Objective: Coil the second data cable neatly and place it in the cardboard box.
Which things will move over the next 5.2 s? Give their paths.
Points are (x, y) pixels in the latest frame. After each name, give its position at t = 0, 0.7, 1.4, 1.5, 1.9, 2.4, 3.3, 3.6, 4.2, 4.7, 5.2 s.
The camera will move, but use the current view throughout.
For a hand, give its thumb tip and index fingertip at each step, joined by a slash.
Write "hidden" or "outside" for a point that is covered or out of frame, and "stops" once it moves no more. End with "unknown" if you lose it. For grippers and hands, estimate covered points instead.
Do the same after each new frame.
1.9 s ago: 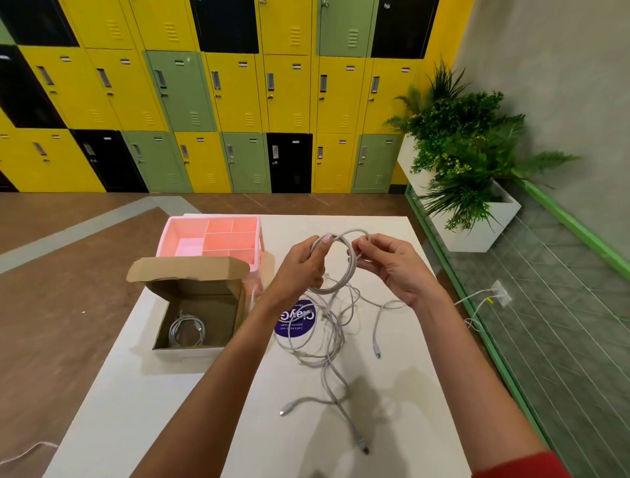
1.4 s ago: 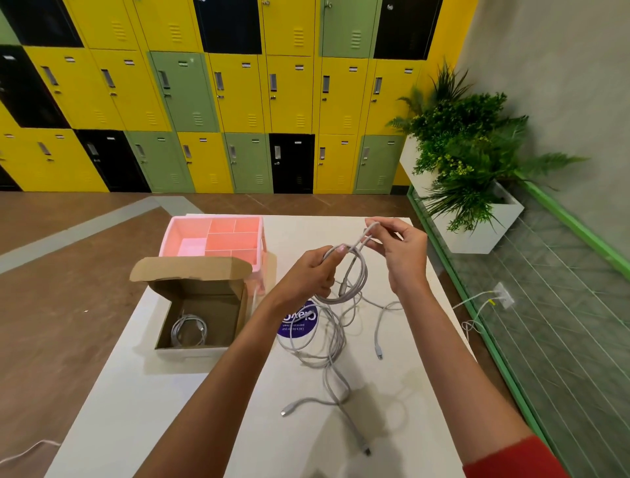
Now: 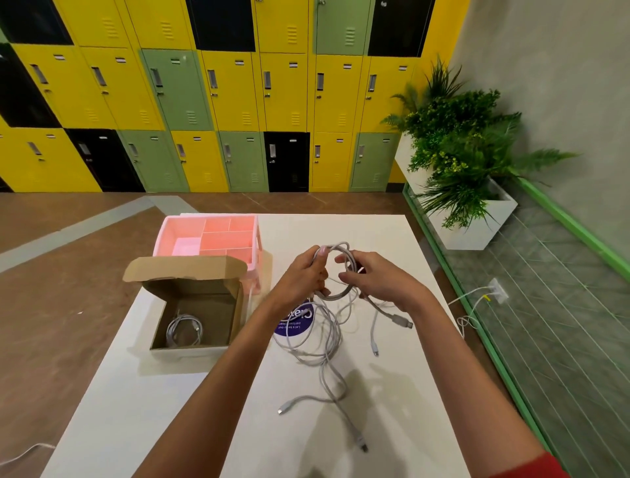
gray data cable: (335, 273) (328, 263) (316, 265) (315, 262) (337, 265) (334, 265) (334, 260) (330, 260) (335, 271) (334, 268) (329, 266)
left hand: (327, 247)/(337, 260) (320, 230)/(309, 255) (306, 231)/(303, 258) (304, 230)/(303, 256) (319, 242)/(327, 263) (342, 251)/(341, 236) (340, 237)/(338, 234) (335, 237)/(333, 233) (344, 248)/(341, 246) (341, 246)/(332, 246) (327, 243)/(319, 242)
right hand: (340, 272)/(334, 261) (332, 258)/(353, 246) (323, 257)/(324, 257) (333, 252)/(331, 253) (363, 238)/(356, 243) (361, 236)/(352, 239) (362, 238)/(350, 237) (354, 257)/(351, 253) (360, 242)/(359, 235) (336, 255)/(335, 259) (339, 266)/(357, 246)

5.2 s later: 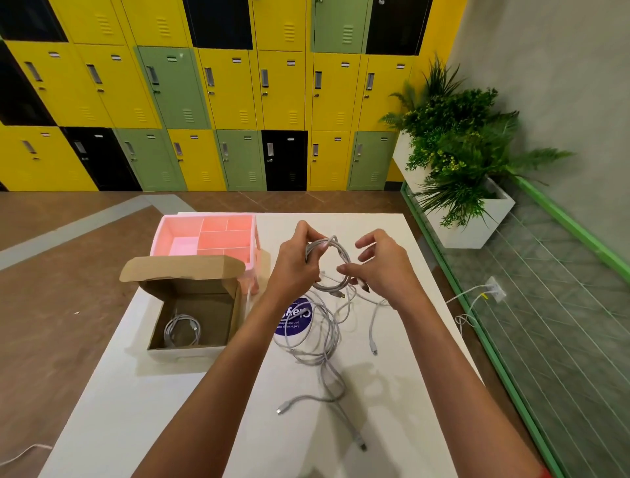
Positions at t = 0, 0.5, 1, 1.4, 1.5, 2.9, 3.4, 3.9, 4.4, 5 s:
gray data cable: (328, 265) (323, 270) (322, 271) (323, 268) (322, 265) (335, 264) (331, 259) (342, 254) (330, 287) (314, 300)
left hand: (326, 243)/(318, 241) (321, 245)/(321, 244) (322, 243)/(336, 248) (324, 240)/(338, 243) (323, 237)/(336, 240) (328, 250)/(335, 253) (306, 228)/(341, 245) (315, 239)/(322, 248) (327, 262)/(329, 263) (315, 271)/(303, 257)
right hand: (338, 266)/(356, 245) (342, 272)/(349, 255) (356, 271)/(351, 267) (352, 266)/(346, 259) (349, 263)/(341, 261) (338, 276)/(341, 273) (325, 278)/(330, 275) (330, 272)/(339, 271) (343, 271)/(339, 266) (328, 290)/(327, 283)

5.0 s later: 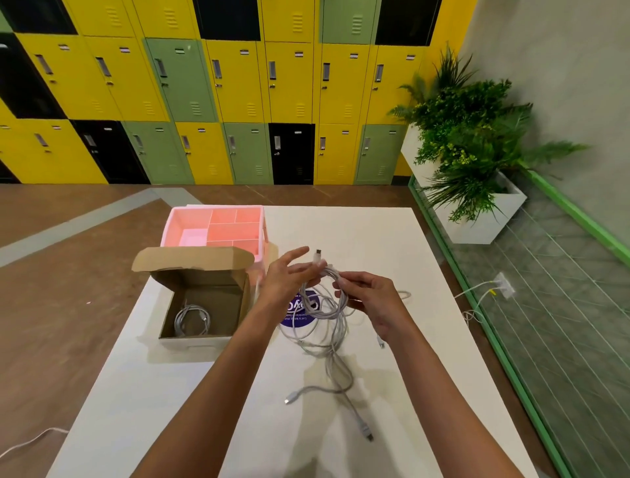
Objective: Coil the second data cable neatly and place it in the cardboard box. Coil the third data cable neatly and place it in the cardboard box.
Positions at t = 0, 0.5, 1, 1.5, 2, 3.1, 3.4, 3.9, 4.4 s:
gray data cable: (324, 292) (291, 309) (209, 316) (195, 303) (195, 303) (200, 305) stops
gray data cable: (335, 341) (335, 341) (335, 341) (335, 341) (335, 341) (332, 348) (334, 341) (339, 296) (361, 250)
left hand: (324, 262)/(312, 249) (276, 299)/(279, 296) (194, 310)/(194, 309) (185, 317)/(183, 298) (180, 322)/(184, 299) (314, 344)/(307, 336) (310, 318)/(307, 322) (330, 258)/(329, 263) (292, 266)/(297, 275)
right hand: (338, 282)/(336, 275) (306, 302)/(305, 298) (227, 315)/(229, 307) (223, 302)/(220, 298) (222, 304)/(212, 297) (337, 347)/(326, 331) (331, 351)/(335, 335) (355, 244)/(348, 251) (401, 222)/(391, 230)

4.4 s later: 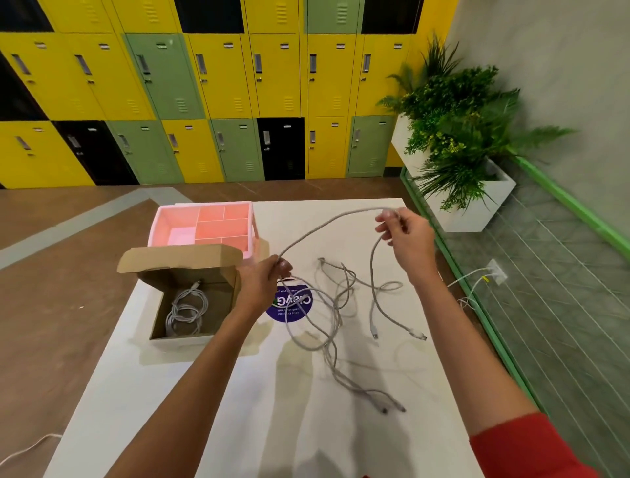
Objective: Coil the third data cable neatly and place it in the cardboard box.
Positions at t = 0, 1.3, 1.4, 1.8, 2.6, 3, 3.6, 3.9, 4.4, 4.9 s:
gray data cable: (349, 241) (350, 259) (356, 260) (360, 272) (344, 292) (336, 288) (339, 284) (339, 296) (337, 309) (341, 306)
left hand: (281, 261)/(286, 270) (347, 313)/(332, 300) (342, 298)/(325, 290) (358, 318)/(354, 315) (319, 252)/(325, 259) (326, 230)/(334, 244) (295, 219)/(318, 225) (300, 221)/(323, 214) (284, 230)/(304, 231) (318, 249)/(331, 260)
right hand: (388, 212)/(378, 220) (356, 239)/(353, 255) (363, 237)/(359, 252) (370, 244)/(366, 257) (357, 282)/(371, 270) (335, 262)/(327, 270) (341, 261)/(334, 274) (332, 269)/(332, 283) (328, 286)/(334, 301) (325, 256)/(328, 269)

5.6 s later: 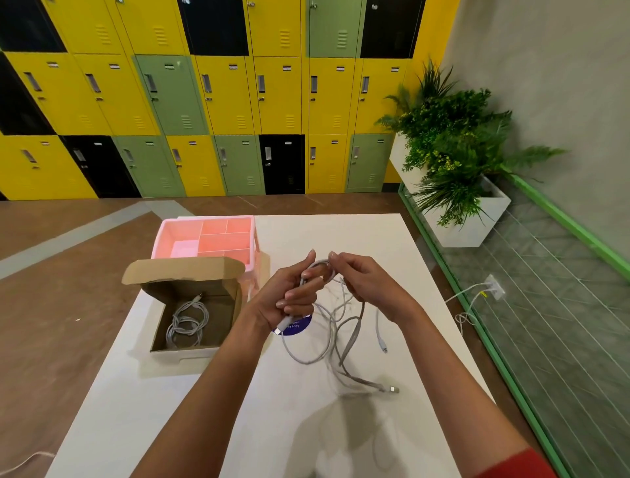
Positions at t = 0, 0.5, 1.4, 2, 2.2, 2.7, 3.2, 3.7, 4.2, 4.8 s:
gray data cable: (340, 306) (338, 305) (337, 303) (338, 298) (336, 303) (339, 302) (327, 252) (323, 269) (327, 274) (341, 277)
left hand: (319, 253)/(312, 278) (327, 258)/(332, 281) (314, 258)/(319, 271) (316, 241)/(306, 268) (323, 252)/(310, 275) (321, 254)/(331, 266) (274, 205)/(294, 210) (284, 214)/(304, 217) (269, 252)/(285, 252) (267, 280)/(276, 277)
right hand: (330, 253)/(328, 275) (335, 246)/(344, 269) (336, 251)/(339, 265) (335, 249)/(349, 275) (337, 246)/(350, 274) (343, 251)/(350, 275) (350, 299)/(347, 301) (347, 306)/(349, 310) (375, 264)/(367, 272) (412, 274)/(405, 268)

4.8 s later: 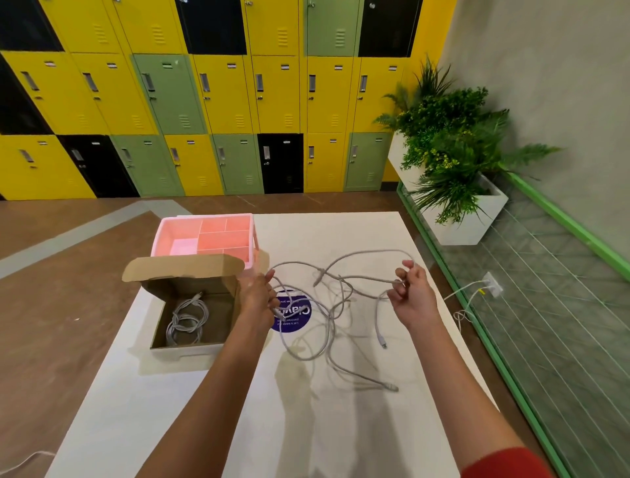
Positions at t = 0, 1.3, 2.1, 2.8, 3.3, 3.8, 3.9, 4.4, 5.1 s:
gray data cable: (340, 274) (333, 278) (324, 279) (307, 283) (320, 284) (326, 277) (324, 277) (331, 264) (343, 255)
left hand: (266, 277)/(276, 274) (316, 247)/(324, 261) (309, 230)/(337, 225) (298, 232)/(301, 218) (327, 266)/(349, 269) (327, 249)/(332, 264) (324, 248)/(326, 264) (317, 241)/(325, 257) (328, 231)/(334, 252)
right hand: (409, 271)/(403, 265) (354, 222)/(344, 240) (324, 273)/(318, 283) (315, 293)/(322, 311) (322, 268)/(332, 274) (329, 236)/(325, 254) (328, 237)/(330, 268) (338, 229)/(343, 252) (353, 216)/(353, 244)

